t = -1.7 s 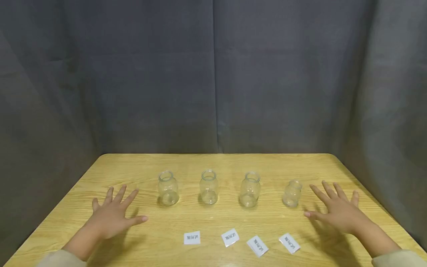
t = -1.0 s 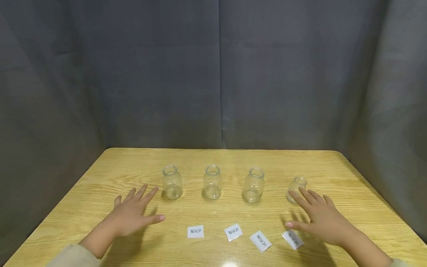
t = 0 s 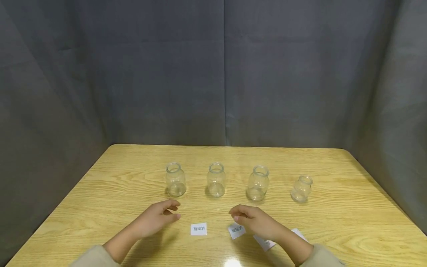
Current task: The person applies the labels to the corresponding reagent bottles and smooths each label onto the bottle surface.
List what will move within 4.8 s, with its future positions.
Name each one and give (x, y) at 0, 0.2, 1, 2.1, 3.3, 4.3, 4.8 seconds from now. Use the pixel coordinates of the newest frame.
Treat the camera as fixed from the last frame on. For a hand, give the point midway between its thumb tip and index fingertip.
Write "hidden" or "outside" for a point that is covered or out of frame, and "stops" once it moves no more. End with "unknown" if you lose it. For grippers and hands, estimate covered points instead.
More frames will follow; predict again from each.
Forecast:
white printed label: (199, 229) (199, 229) (199, 229) (197, 229) (198, 230) (204, 211) (207, 205)
left hand: (184, 205) (188, 209) (194, 216) (192, 215) (198, 225) (202, 206) (206, 205)
right hand: (231, 211) (224, 214) (208, 216) (209, 217) (206, 227) (208, 211) (212, 202)

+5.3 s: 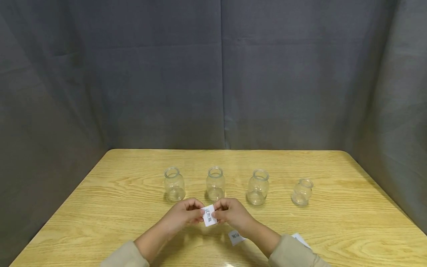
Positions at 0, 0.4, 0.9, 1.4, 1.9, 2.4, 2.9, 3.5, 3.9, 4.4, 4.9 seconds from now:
white printed label: (209, 215) (209, 210) (211, 206) (212, 208) (215, 209) (216, 212) (213, 210) (206, 207) (206, 208) (209, 210) (216, 207)
right hand: (213, 210) (211, 208) (211, 200) (211, 200) (216, 201) (216, 203) (214, 202) (218, 200) (209, 203) (209, 207) (216, 200)

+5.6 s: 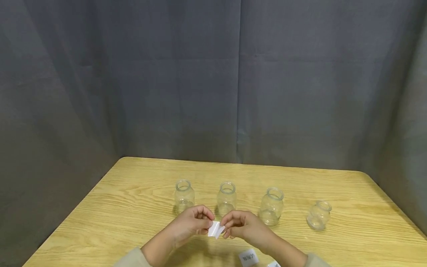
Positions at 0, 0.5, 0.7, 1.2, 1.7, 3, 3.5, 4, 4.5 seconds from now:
white printed label: (220, 231) (220, 230) (217, 231) (216, 236) (217, 239) (192, 219) (186, 213) (184, 211) (183, 209)
blank label backing paper: (213, 229) (209, 233) (206, 236) (204, 256) (204, 263) stops
left hand: (215, 216) (210, 222) (208, 226) (204, 241) (207, 232) (190, 213) (185, 208) (184, 206) (182, 203)
right hand: (223, 222) (223, 221) (222, 221) (219, 225) (217, 225) (199, 211) (195, 207) (194, 205) (193, 203)

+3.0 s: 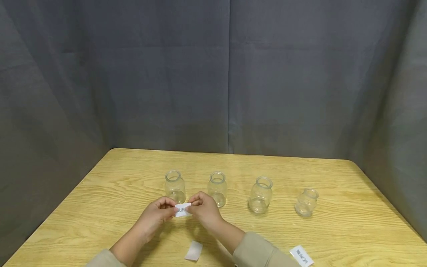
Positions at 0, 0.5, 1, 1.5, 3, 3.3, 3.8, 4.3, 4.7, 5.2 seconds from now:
white printed label: (183, 210) (177, 204) (175, 202) stops
left hand: (181, 204) (176, 199) (175, 197) (173, 195) (172, 191) stops
right hand: (190, 202) (186, 198) (184, 196) (183, 194) (182, 191) (183, 188) (180, 185) (181, 188) stops

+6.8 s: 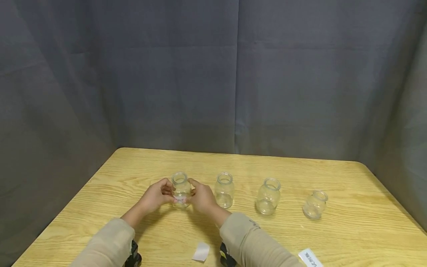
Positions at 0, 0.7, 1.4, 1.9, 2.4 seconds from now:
right hand: (189, 186) (188, 185) (191, 186) (194, 194) (204, 202)

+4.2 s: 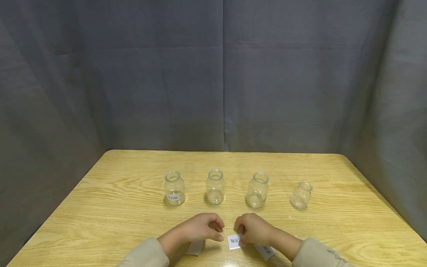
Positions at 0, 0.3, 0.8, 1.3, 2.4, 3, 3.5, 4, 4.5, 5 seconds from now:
white printed label: (235, 241) (234, 243) (235, 245) (232, 222) (226, 205) (229, 205) (232, 208) (232, 215) stops
left hand: (224, 227) (226, 226) (228, 226) (230, 213) (225, 206) (223, 201) (224, 203) (224, 208) stops
right hand: (236, 233) (236, 236) (237, 236) (234, 214) (230, 200) (228, 200) (232, 200) (232, 205) stops

